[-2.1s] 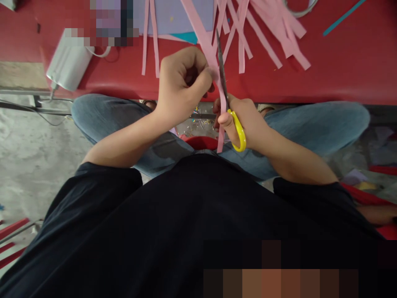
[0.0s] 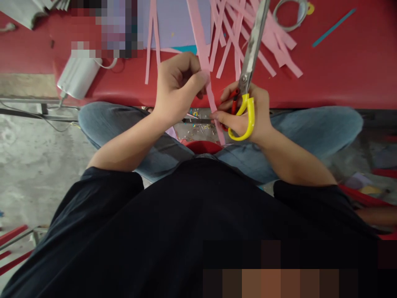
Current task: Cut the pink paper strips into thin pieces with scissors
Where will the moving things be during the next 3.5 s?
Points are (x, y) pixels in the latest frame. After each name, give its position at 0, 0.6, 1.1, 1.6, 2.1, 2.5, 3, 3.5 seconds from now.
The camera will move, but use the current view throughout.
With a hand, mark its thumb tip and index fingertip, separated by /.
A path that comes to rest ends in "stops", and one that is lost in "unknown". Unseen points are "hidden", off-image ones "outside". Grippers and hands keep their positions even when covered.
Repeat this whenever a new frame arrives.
yellow and red handled scissors: (244, 84) (231, 94) (222, 105) (222, 106) (221, 106) (221, 106) (221, 106) (260, 72)
pink paper strip: (205, 71) (200, 54) (210, 73) (214, 78) (213, 79) (213, 78) (211, 76) (216, 80)
left hand: (208, 71)/(196, 87) (203, 56)/(192, 77) (213, 75)/(203, 88) (215, 84)/(207, 95) (214, 86)/(204, 96) (217, 82)/(204, 96) (217, 77)/(205, 95) (221, 90)/(210, 102)
right hand: (206, 115)/(222, 102) (210, 125)/(216, 109) (216, 127)/(212, 114) unknown

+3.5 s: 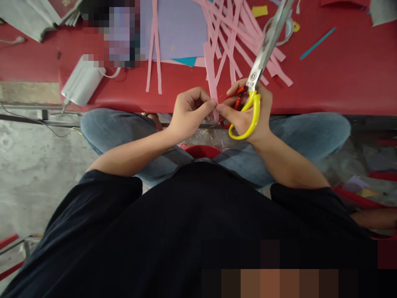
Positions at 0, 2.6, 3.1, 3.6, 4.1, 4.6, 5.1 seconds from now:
yellow and red handled scissors: (252, 83) hidden hidden (219, 111) stops
left hand: (217, 98)/(208, 109) (218, 93)/(204, 104) (216, 95)/(207, 107) (216, 94)/(208, 107) (214, 91)/(208, 107) (214, 90)/(208, 108) (210, 87)/(209, 107)

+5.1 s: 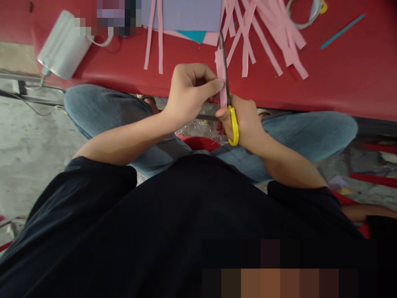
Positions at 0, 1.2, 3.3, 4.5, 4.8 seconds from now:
yellow and red handled scissors: (228, 97) (253, 77) (231, 97) (228, 99) (228, 99)
pink paper strip: (222, 79) (208, 56) (214, 50) (219, 61) (220, 62)
left hand: (224, 67)/(218, 93) (200, 2)/(189, 41) (227, 59)/(209, 79) (223, 69)/(213, 85) (224, 71)/(212, 86)
right hand: (210, 112)/(217, 113) (213, 107)/(227, 96) (223, 111)/(217, 113) (217, 111)/(218, 115) (217, 110)/(218, 118)

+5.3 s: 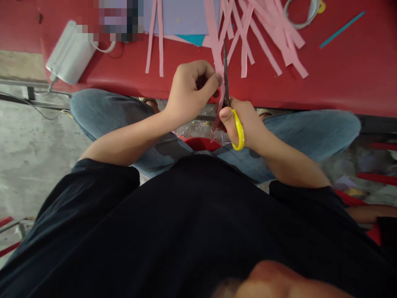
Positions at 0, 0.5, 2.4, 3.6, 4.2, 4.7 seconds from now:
yellow and red handled scissors: (226, 100) (227, 100) (228, 101) (228, 100) (248, 77) (244, 78)
pink paper strip: (218, 65) (218, 65) (222, 65) (221, 64) (221, 64) (226, 55)
left hand: (224, 73)/(212, 88) (224, 72)/(212, 89) (230, 83)/(211, 93) (230, 81)/(213, 97) (228, 81)/(214, 98) (228, 85)/(218, 101)
right hand: (215, 108)/(220, 119) (216, 110)/(219, 119) (220, 113)/(212, 108) (217, 107)/(215, 114) (226, 91)/(229, 102) (214, 99)/(226, 105)

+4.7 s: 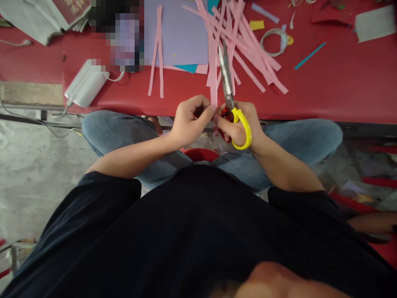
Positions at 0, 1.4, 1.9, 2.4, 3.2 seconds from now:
yellow and red handled scissors: (230, 99) (243, 128) (268, 96) (222, 120) (219, 122)
pink paper strip: (213, 83) (217, 132) (220, 105) (196, 73) (200, 79)
left hand: (217, 105)/(211, 117) (226, 121)/(210, 137) (225, 127)/(211, 128) (206, 80)/(195, 95) (210, 90)/(201, 102)
right hand: (206, 116)/(218, 120) (229, 120)/(236, 114) (231, 125)/(239, 96) (218, 138)/(212, 131) (211, 135)/(212, 134)

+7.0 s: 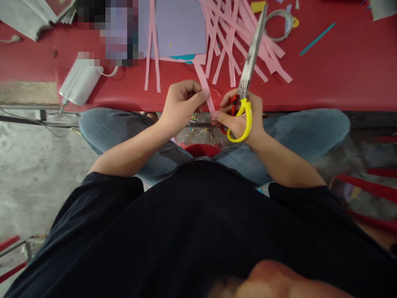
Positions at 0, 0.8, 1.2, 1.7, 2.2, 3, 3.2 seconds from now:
yellow and red handled scissors: (243, 91) (220, 115) stops
left hand: (211, 89)/(199, 101) (212, 87)/(202, 94) (214, 89)/(203, 99) (217, 91)/(206, 103) (216, 96)/(207, 105) (212, 95)/(208, 106) (212, 94)/(207, 106)
right hand: (210, 110)/(221, 106) (215, 131)/(209, 122) (210, 132)/(207, 124) (207, 129)/(209, 124) (209, 124)/(210, 123) stops

